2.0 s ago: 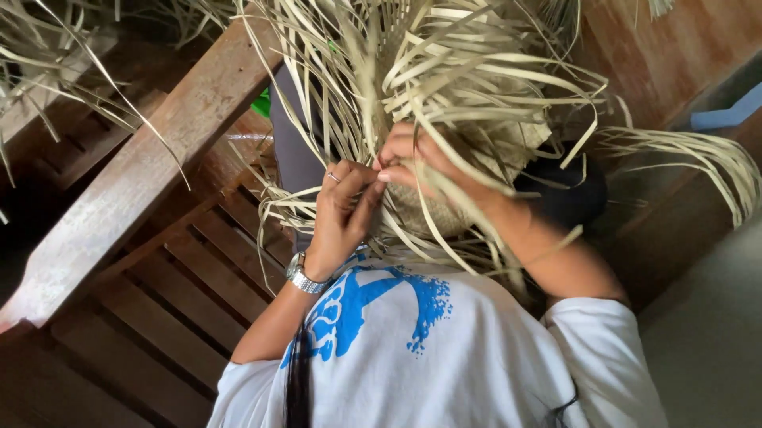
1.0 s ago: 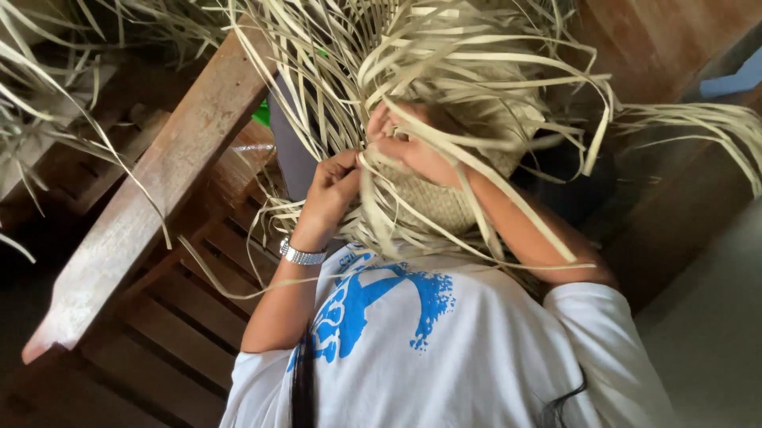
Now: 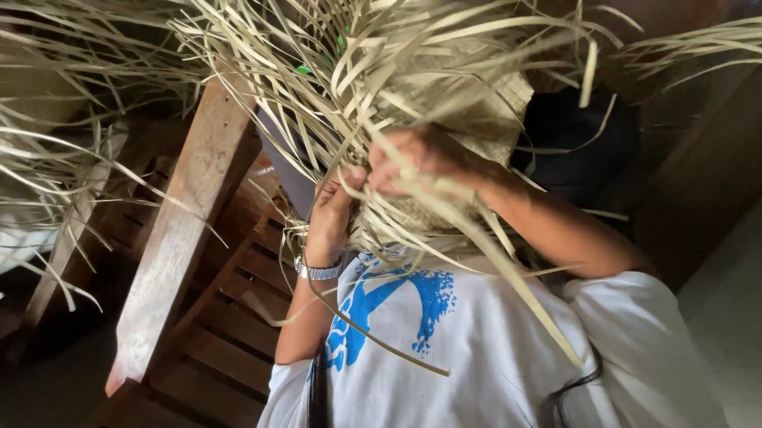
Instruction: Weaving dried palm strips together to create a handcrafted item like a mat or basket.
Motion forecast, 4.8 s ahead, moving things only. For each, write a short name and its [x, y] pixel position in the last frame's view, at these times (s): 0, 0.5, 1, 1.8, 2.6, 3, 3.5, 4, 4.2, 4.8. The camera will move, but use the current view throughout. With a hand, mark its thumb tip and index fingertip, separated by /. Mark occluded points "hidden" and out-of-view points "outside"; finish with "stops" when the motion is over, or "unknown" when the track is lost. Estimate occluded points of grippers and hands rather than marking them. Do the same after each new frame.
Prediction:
partly woven palm basket: [423, 125] [430, 126] [433, 117] [440, 120] [448, 116] [446, 119] [452, 121] [448, 121] [451, 121] [450, 135]
left hand: [366, 164]/[371, 186] [376, 174]/[364, 200] [379, 162]/[386, 167] [403, 171]/[397, 183] [405, 166]/[398, 171] [391, 156]/[393, 155] [402, 170]/[399, 161] [398, 147]/[395, 150] [402, 153]/[398, 157] [413, 162]/[415, 161]
right hand: [375, 166]/[368, 166] [360, 149]/[368, 151] [374, 138]/[382, 144] [363, 148]/[367, 149] [385, 134]/[401, 153] [398, 126]/[409, 141] [380, 140]/[384, 147] [441, 153]/[433, 158] [427, 137]/[417, 134] [366, 39]/[356, 80]

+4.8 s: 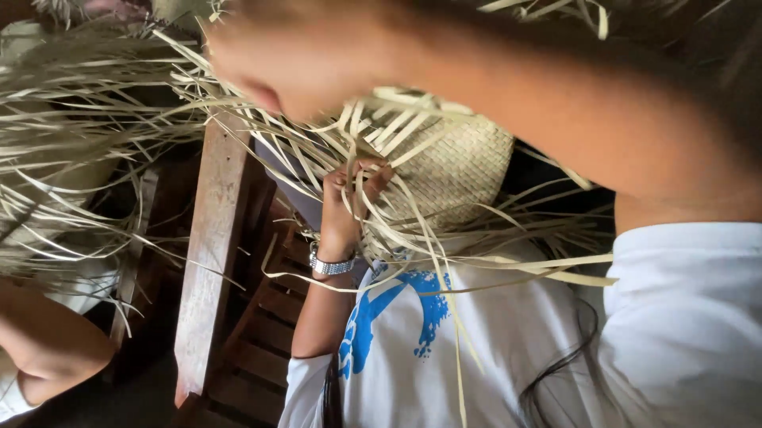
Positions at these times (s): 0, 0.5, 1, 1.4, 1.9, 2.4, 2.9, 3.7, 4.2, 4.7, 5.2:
partly woven palm basket: [423, 137] [410, 119] [412, 115] [417, 124] [423, 120] [430, 119] [430, 120] [389, 125] [391, 143] [396, 131] [396, 138]
left hand: [390, 170]/[393, 168] [370, 165]/[370, 161] [374, 157]/[378, 160] [370, 157]/[375, 153] [370, 158]/[375, 161] [376, 157]/[380, 153] [377, 156]/[378, 168] [353, 144]/[366, 156] [359, 131]/[345, 177] [348, 139]/[348, 147] [337, 135]/[370, 136]
right hand: [304, 69]/[299, 111] [375, 147]/[373, 149] [354, 124]/[363, 146] [389, 110]/[386, 109] [385, 142]/[381, 141] [363, 144]/[365, 138] [361, 132]/[355, 136] [358, 181]/[352, 165] [414, 247]/[403, 246] [433, 203]/[400, 187] [598, 204]/[545, 182]

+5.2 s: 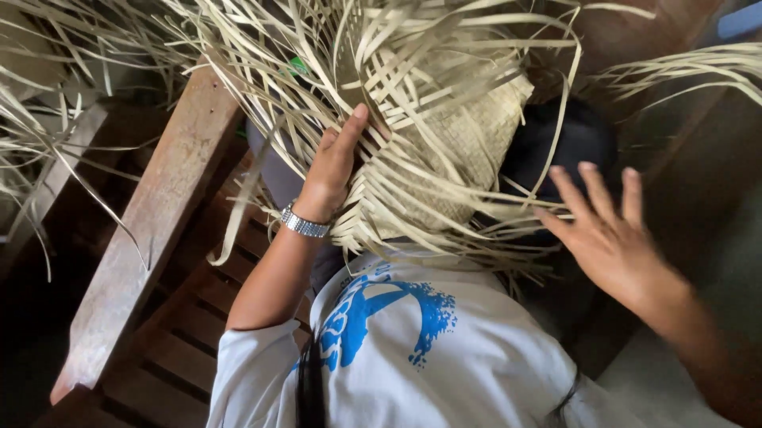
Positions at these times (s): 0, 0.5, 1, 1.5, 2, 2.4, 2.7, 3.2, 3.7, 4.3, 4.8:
partly woven palm basket: [419, 131] [419, 125] [428, 117] [425, 117] [423, 118] [434, 117] [437, 141] [429, 129] [429, 119] [415, 120] [411, 120]
left hand: [363, 110]/[388, 123] [399, 144]/[381, 149] [383, 127]/[375, 148] [283, 226]/[293, 226] [335, 227]/[331, 215] [378, 129]/[380, 125] [365, 128]/[362, 121] [355, 148]/[353, 139] [367, 146]/[365, 147] [365, 155]/[359, 151] [371, 154]/[353, 161]
right hand: [583, 236]/[539, 208] [409, 150]/[407, 121] [368, 232]/[378, 239] [391, 182]/[403, 163] [402, 190]/[399, 187] [383, 178]/[414, 185] [394, 123]/[374, 121] [443, 148]/[434, 158] [389, 165]/[400, 160] [421, 117]/[404, 131] [385, 122]/[378, 121]

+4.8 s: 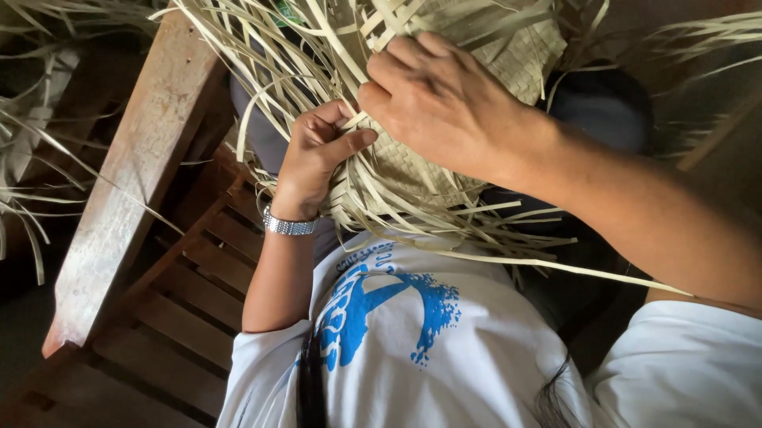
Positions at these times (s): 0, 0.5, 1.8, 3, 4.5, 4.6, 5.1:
partly woven palm basket: [426, 95] [425, 101] [422, 104] [397, 113] [396, 123] [398, 123] [413, 121]
left hand: [377, 133]/[355, 142] [398, 157]/[399, 131] [379, 164]/[376, 151] [337, 160]/[340, 160] [344, 175]/[347, 180] [343, 169]/[349, 176] [346, 156]/[346, 165]
right hand: [395, 96]/[387, 94] [371, 78]/[367, 85] [374, 132]/[369, 118] [396, 156]/[380, 155] [346, 197]/[349, 196] [355, 196]/[353, 194] [336, 138]/[334, 141]

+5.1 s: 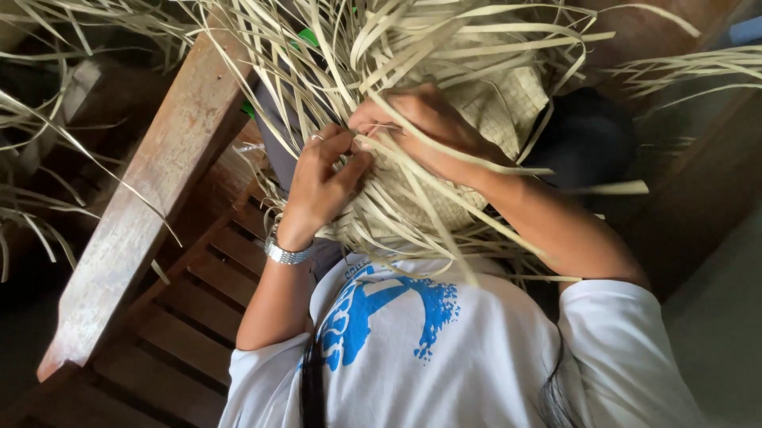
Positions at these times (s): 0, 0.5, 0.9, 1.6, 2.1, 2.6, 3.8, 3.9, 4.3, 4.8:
partly woven palm basket: [429, 125] [428, 119] [435, 122] [440, 119] [446, 122] [451, 116] [462, 173] [463, 173] [452, 199] [431, 185]
single dried palm strip: hidden hidden hidden hidden hidden hidden [744, 324] [744, 324] [500, 239] [419, 103]
left hand: [365, 158]/[364, 167] [362, 154]/[367, 161] [376, 164]/[379, 168] [388, 154]/[400, 162] [388, 159]/[390, 165] [401, 141]/[405, 150] [438, 167]/[427, 195] [441, 167]/[431, 195] [429, 200]/[415, 220] [411, 188]/[406, 211]
right hand: [362, 138]/[361, 140] [363, 139]/[376, 149] [391, 149]/[388, 154] [412, 181]/[405, 181] [401, 132]/[405, 134] [403, 131]/[404, 124] unknown

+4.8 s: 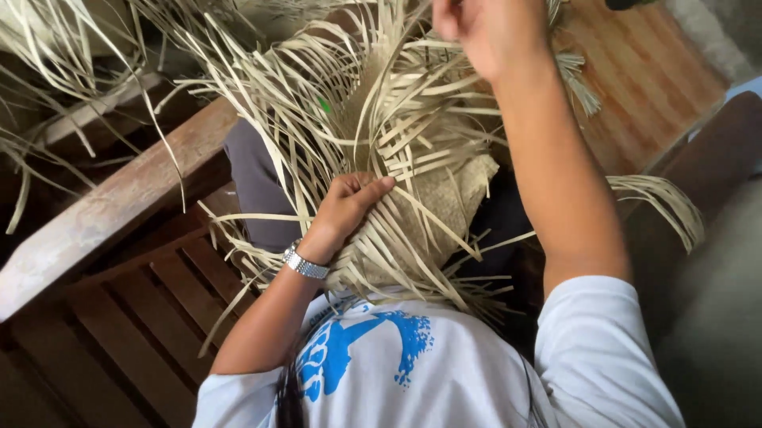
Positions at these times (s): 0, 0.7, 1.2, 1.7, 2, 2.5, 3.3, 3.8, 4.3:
partly woven palm basket: [405, 184] [413, 189] [405, 183] [416, 175] [412, 178] [406, 183] [403, 184] [407, 174] [418, 166]
single dried palm strip: [405, 119] [324, 165] [260, 201] [206, 290] hidden hidden hidden hidden hidden
left hand: [389, 183]/[382, 205] [392, 189]/[370, 183] [200, 208]/[204, 201] [376, 173]/[370, 160] [367, 181]/[345, 172] [358, 210]/[360, 224] [369, 209]/[369, 220] [370, 191]/[369, 207] [369, 188]/[369, 197]

